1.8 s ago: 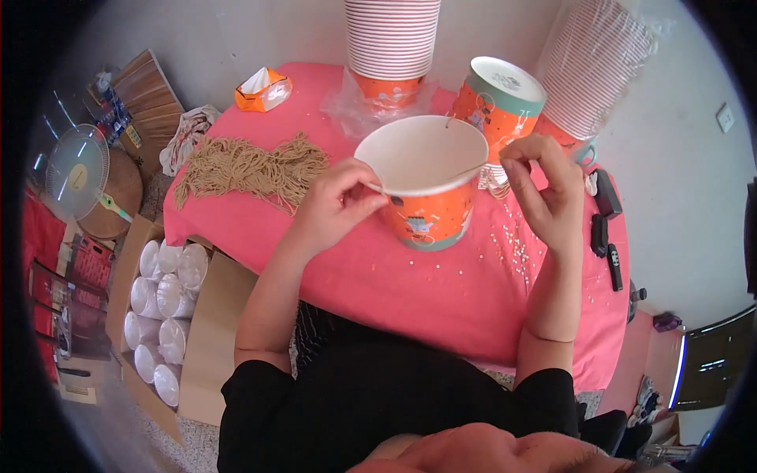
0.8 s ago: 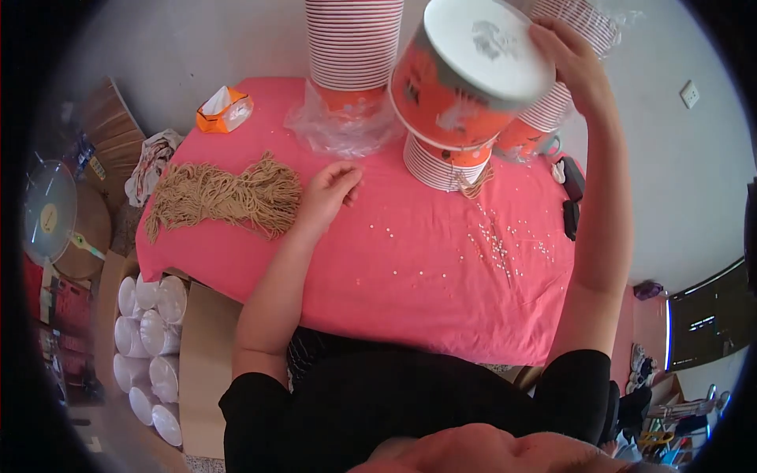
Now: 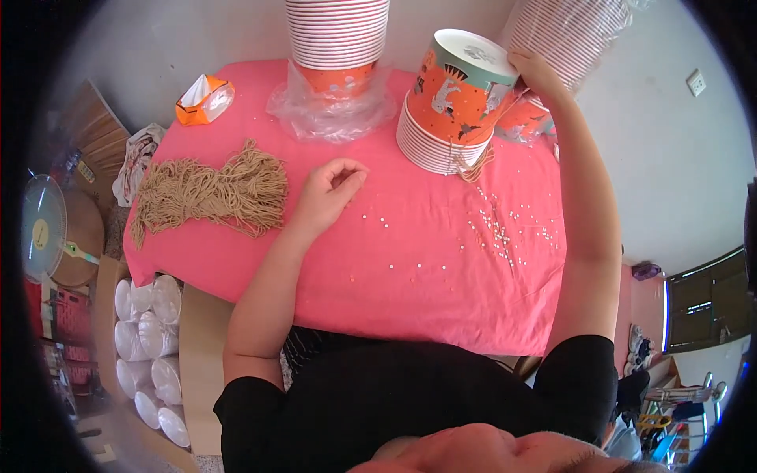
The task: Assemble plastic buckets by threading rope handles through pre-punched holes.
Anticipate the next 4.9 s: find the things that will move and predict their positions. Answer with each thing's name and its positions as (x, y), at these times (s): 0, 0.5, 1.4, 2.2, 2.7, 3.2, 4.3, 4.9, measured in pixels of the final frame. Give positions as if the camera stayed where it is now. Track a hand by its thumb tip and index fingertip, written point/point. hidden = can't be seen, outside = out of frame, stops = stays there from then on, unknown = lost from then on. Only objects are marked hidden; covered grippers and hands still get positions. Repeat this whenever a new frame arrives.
orange Halloween bucket: hidden hidden hidden outside (368, 79) (361, 111) (371, 120) (391, 128)
left hand: (362, 176)/(365, 174) (364, 179)/(366, 176) (373, 184)/(376, 179) (351, 162)/(351, 155) (349, 201)/(266, 120) (362, 188)/(286, 125) (361, 200)/(304, 126) (387, 206)/(361, 161)
right hand: (506, 54)/(500, 63) (507, 20)/(515, 26) outside outside (462, 141)/(465, 124) (451, 166)/(453, 151) (481, 154)/(471, 131) (414, 187)/(408, 159)

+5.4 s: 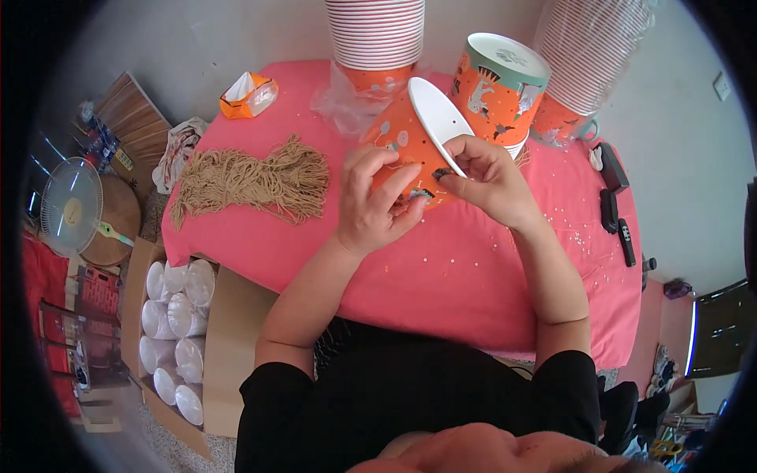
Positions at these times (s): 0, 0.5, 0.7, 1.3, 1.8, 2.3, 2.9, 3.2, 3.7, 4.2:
orange Halloween bucket: (416, 140) (416, 141) (417, 141) (423, 153) (456, 168) (452, 170) (453, 169) (449, 174) (449, 173) (455, 171)
piece of jute twine: hidden hidden hidden hidden hidden hidden (428, 285) (392, 204) (403, 193) (414, 188)
left hand: (419, 197)/(417, 168) (420, 199)/(427, 171) (419, 200)/(429, 170) (413, 193)/(414, 184) (293, 189)/(293, 185) (305, 203)/(304, 201) (419, 280)/(419, 279) (399, 209)/(397, 205) (403, 195)/(401, 191) (410, 192)/(405, 190)
right hand: (443, 187)/(434, 161) (441, 189)/(434, 163) (442, 189)/(434, 170) (453, 189)/(450, 165) (445, 213)/(441, 195) (439, 215)/(435, 194) (434, 209)/(436, 189) (445, 205)/(446, 179) (453, 185)/(445, 174) (436, 183)/(430, 180)

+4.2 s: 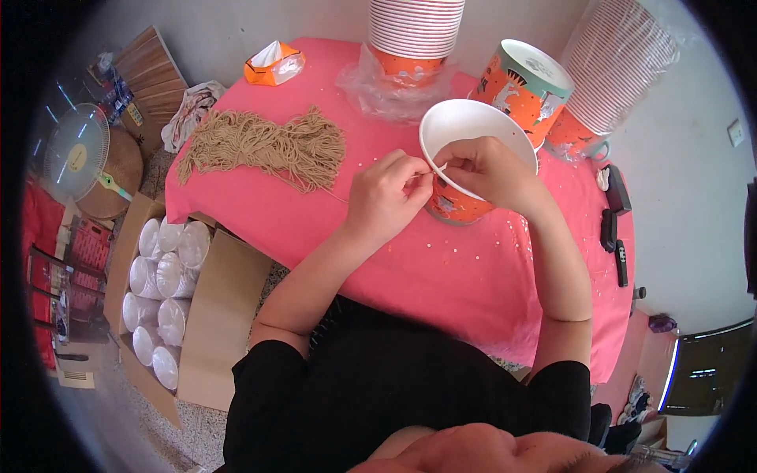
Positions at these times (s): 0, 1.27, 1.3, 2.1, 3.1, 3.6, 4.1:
piece of jute twine: (429, 173) (449, 175) (450, 175) (448, 173) (447, 162) (454, 174) (452, 194)
left hand: (426, 176)/(421, 172) (394, 193)/(406, 187) (394, 191)/(405, 186) (408, 144)/(416, 143) (430, 161)/(433, 162) (426, 174)/(430, 172) (428, 171)/(435, 176)
right hand: (452, 171)/(446, 168) (572, 169)/(568, 156) (560, 172)/(557, 159) (498, 169)/(486, 166) (467, 169)/(470, 157) (482, 168)/(483, 166) (456, 179)/(457, 174)

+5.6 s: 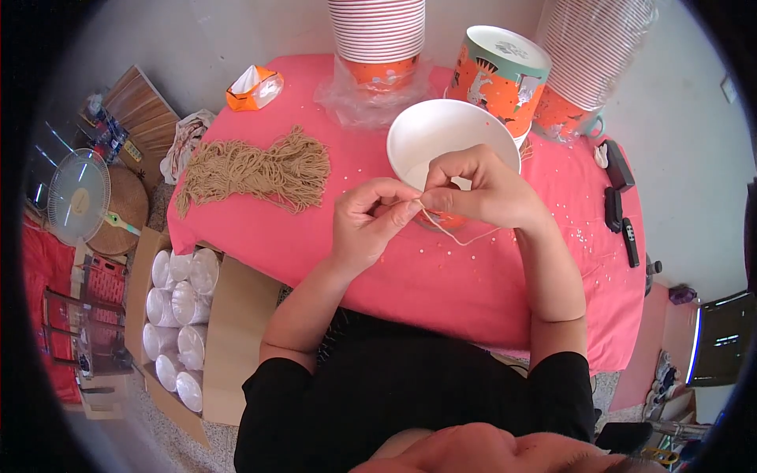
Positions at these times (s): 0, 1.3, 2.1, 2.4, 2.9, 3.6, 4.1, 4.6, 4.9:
orange Halloween bucket: (451, 161) (451, 161) (451, 161) (451, 161) (450, 170) (455, 164) (430, 173) (426, 163) (426, 163)
piece of jute twine: (431, 219) (418, 175) (434, 163) (451, 146) (496, 139) (510, 138) (520, 132) (483, 137) (480, 130)
left hand: (413, 201)/(412, 193) (391, 190)/(402, 186) (387, 183)/(386, 172) (429, 175)/(425, 163) (395, 195)/(391, 191) (441, 234)/(450, 201) (371, 132)/(369, 124) (477, 238)/(488, 223) (463, 226)/(475, 195)
right hand: (429, 199)/(431, 201) (434, 175)/(434, 162) (480, 139)/(479, 128) (485, 140)/(484, 128) (568, 114)/(571, 106) (594, 107)/(598, 98) (587, 124)/(573, 112) (517, 156)/(502, 141) (519, 146)/(503, 127)

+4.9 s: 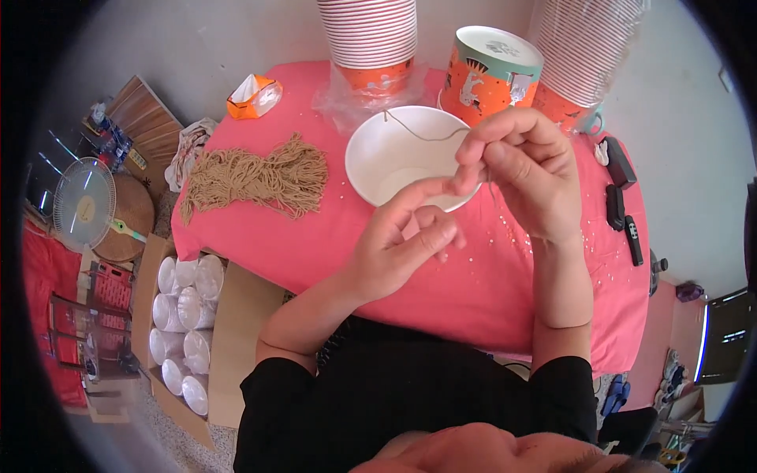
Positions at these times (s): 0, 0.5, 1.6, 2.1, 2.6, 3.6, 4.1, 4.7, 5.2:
orange Halloween bucket: (413, 164) (413, 164) (413, 164) (418, 165) (437, 151) (443, 168) (433, 169) stops
piece of jute twine: (461, 131) (475, 114) (402, 181) (422, 169) (435, 162) (451, 157) (434, 193) (415, 194) (419, 189)
left hand: (452, 228)/(465, 197) (435, 237)/(454, 238) (411, 199)/(411, 190) (419, 220)/(419, 205) (393, 230)/(401, 221) (400, 216)/(394, 203) (367, 200)/(362, 194) (395, 192)/(398, 183) (398, 194)/(401, 192)
right hand: (502, 145)/(484, 127) (522, 121)/(509, 104) (429, 208)/(413, 192) (462, 180)/(455, 178) (455, 214)/(453, 211) (437, 226)/(434, 214) (450, 202)/(443, 193) (443, 193)/(440, 187) (439, 172)/(434, 155)

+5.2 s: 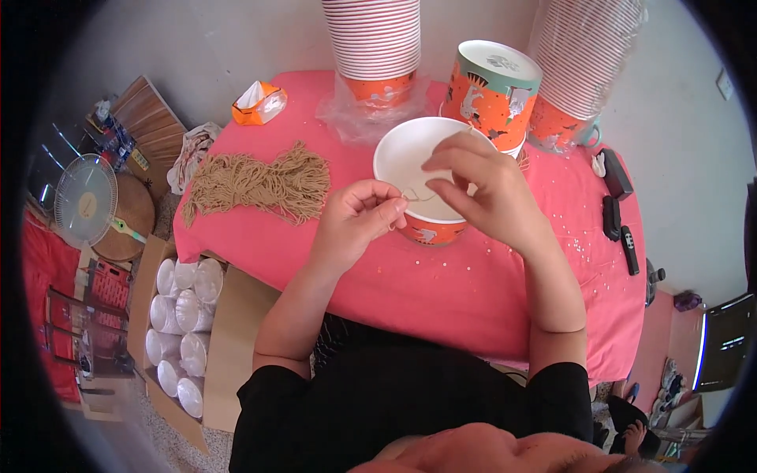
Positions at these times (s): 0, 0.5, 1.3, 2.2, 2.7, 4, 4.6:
piece of jute twine: (420, 199) (422, 195) (410, 213) (409, 213) (399, 207) (419, 184) (417, 188)
left hand: (399, 203)/(403, 201) (398, 210)/(401, 205) (408, 217)/(411, 209) (406, 220)/(402, 210) (386, 199)/(390, 200) (391, 220)/(398, 213) (405, 197)/(406, 188)
right hand: (440, 182)/(435, 166) (451, 193)/(448, 188) (423, 213)/(423, 205) (414, 216)/(432, 228) (411, 213)/(412, 200) (435, 178)/(442, 168) (430, 201)/(428, 184)

